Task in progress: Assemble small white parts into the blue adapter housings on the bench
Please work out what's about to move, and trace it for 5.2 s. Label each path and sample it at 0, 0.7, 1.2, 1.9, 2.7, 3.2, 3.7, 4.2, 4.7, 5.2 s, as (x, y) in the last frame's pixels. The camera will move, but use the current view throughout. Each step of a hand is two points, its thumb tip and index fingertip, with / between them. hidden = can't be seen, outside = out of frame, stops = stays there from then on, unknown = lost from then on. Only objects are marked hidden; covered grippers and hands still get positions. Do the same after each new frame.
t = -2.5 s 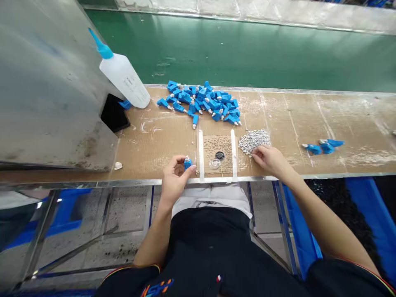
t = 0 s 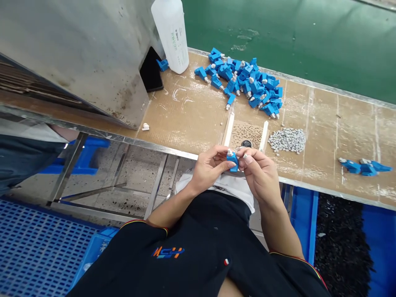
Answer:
blue adapter housing: (233, 160) (232, 161) (232, 161) (231, 159) (262, 150) (309, 156) (352, 162) stops
blue adapter housing: hidden hidden hidden hidden hidden hidden (224, 135) (222, 145) (217, 145) (215, 143)
left hand: (240, 165)/(233, 154) (240, 163)/(234, 154) (240, 163)/(234, 155) (235, 163)/(235, 155) (272, 148)/(277, 133) (262, 109)/(271, 111) (223, 140)/(218, 135) (227, 148)/(220, 144) (223, 148)/(218, 144) (221, 146)/(214, 142)
right hand: (245, 155)/(240, 162) (242, 156)/(240, 162) (239, 158)/(237, 162) (237, 160)/(235, 161) (270, 151)/(273, 149) (329, 156)/(327, 154) (295, 155)/(290, 157) (292, 158)/(296, 161) (264, 155)/(264, 160) (260, 153)/(261, 158)

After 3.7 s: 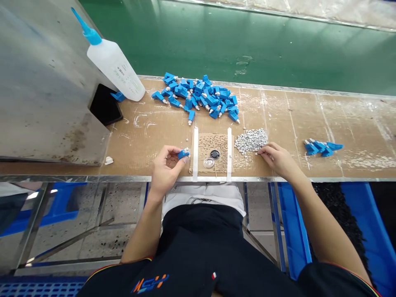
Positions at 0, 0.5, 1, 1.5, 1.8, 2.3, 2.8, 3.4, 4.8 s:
blue adapter housing: (183, 154) (188, 162) (187, 161) (185, 160) (182, 161) (192, 164) (206, 169) (205, 171) (304, 147)
small white part: hidden hidden (233, 161) (223, 160) (208, 160) (205, 163) (194, 173) hidden hidden
left hand: (186, 158)/(181, 154) (190, 166)/(185, 162) (187, 166)/(183, 162) (182, 165)/(178, 162) (175, 168)/(172, 163) (179, 173)/(177, 166) (195, 180)/(189, 170) (196, 180)/(196, 172) (180, 121)/(187, 123)
right hand: (260, 154)/(258, 156) (259, 156)/(263, 159) (232, 161)/(234, 165) (224, 161)/(227, 165) (210, 159)/(213, 164) (206, 162)/(208, 167) (194, 173)/(195, 178) (197, 179)/(197, 180) (266, 154)/(266, 156)

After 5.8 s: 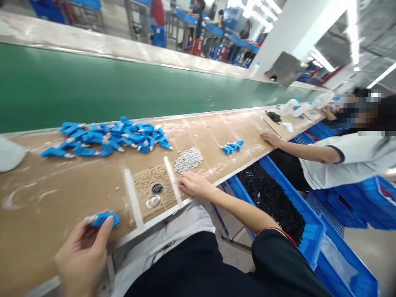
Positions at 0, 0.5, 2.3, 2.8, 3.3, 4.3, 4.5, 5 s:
blue adapter housing: (104, 220) hidden hidden (95, 238) (96, 233) stops
small white part: hidden hidden hidden hidden hidden (180, 187) (179, 186) (154, 198)

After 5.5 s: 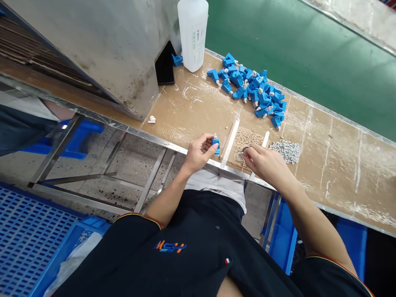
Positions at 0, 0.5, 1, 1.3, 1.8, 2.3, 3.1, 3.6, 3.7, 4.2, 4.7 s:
blue adapter housing: (216, 145) (234, 162) (236, 163) (233, 163) (232, 161) (227, 155) (353, 180) stops
blue adapter housing: hidden hidden hidden hidden hidden hidden (274, 111) (227, 143) (226, 147) (225, 150) (221, 149)
small white part: hidden hidden hidden hidden hidden hidden hidden hidden hidden (261, 161) (250, 158)
left hand: (219, 145)/(216, 142) (239, 165)/(233, 156) (246, 166)/(241, 158) (244, 167)/(241, 161) (242, 166)/(242, 157) (247, 158)/(246, 152) (262, 117)/(266, 114) (225, 146)/(218, 140) (228, 149)/(221, 143) (235, 153)/(225, 147) (231, 152)/(221, 146)
right hand: (245, 154)/(247, 159) (249, 160)/(248, 164) (248, 161)/(247, 166) (246, 163)/(244, 168) (239, 165)/(240, 161) (243, 159)/(241, 158) (306, 165)/(303, 167) (292, 165)/(295, 169) (289, 166)/(292, 170) (262, 162)/(260, 166) (255, 157)/(252, 162)

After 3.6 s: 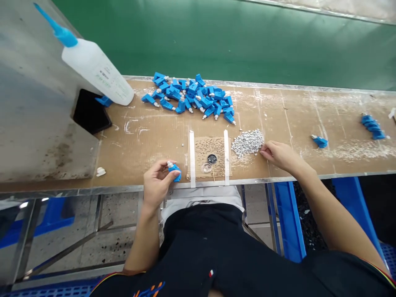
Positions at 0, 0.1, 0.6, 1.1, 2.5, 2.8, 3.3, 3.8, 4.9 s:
blue adapter housing: (174, 171) (179, 173) (186, 172) (187, 169) (208, 171) (207, 172) (205, 171) (207, 165) (310, 143)
small white part: hidden hidden (228, 163) (214, 168) hidden hidden hidden hidden hidden
left hand: (180, 170)/(173, 166) (184, 172)/(177, 167) (190, 174)/(183, 169) (187, 175)/(180, 169) (198, 187)/(197, 174) (199, 185)/(199, 175) (196, 184)/(198, 172) (209, 170)/(211, 162) (187, 130)/(186, 128)
right hand: (260, 152)/(264, 155) (257, 155)/(261, 158) (229, 163)/(230, 167) (216, 165)/(217, 170) (198, 178)/(198, 182) (199, 179)/(198, 183) (201, 182)/(194, 178) (205, 173)/(208, 160) (262, 152)/(260, 153)

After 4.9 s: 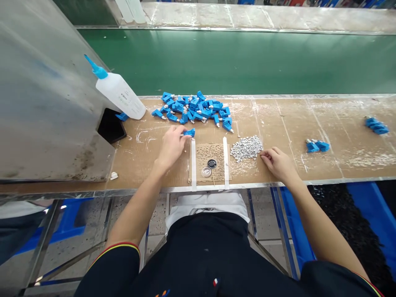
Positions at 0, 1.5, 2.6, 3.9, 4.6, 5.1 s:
blue adapter housing: (189, 133) (184, 172) (182, 171) (181, 174) (192, 186) (195, 186)
small white part: hidden hidden (229, 168) (205, 170) (196, 183) hidden
left hand: (189, 137)/(188, 136) (183, 171)/(191, 165) (179, 169)/(183, 161) (179, 172)/(186, 164) (191, 189)/(192, 182) (195, 189)/(196, 183)
right hand: (261, 156)/(260, 158) (261, 161)/(261, 162) (230, 169)/(231, 173) (206, 170)/(211, 175) (196, 184)/(197, 187) (200, 184)/(199, 188)

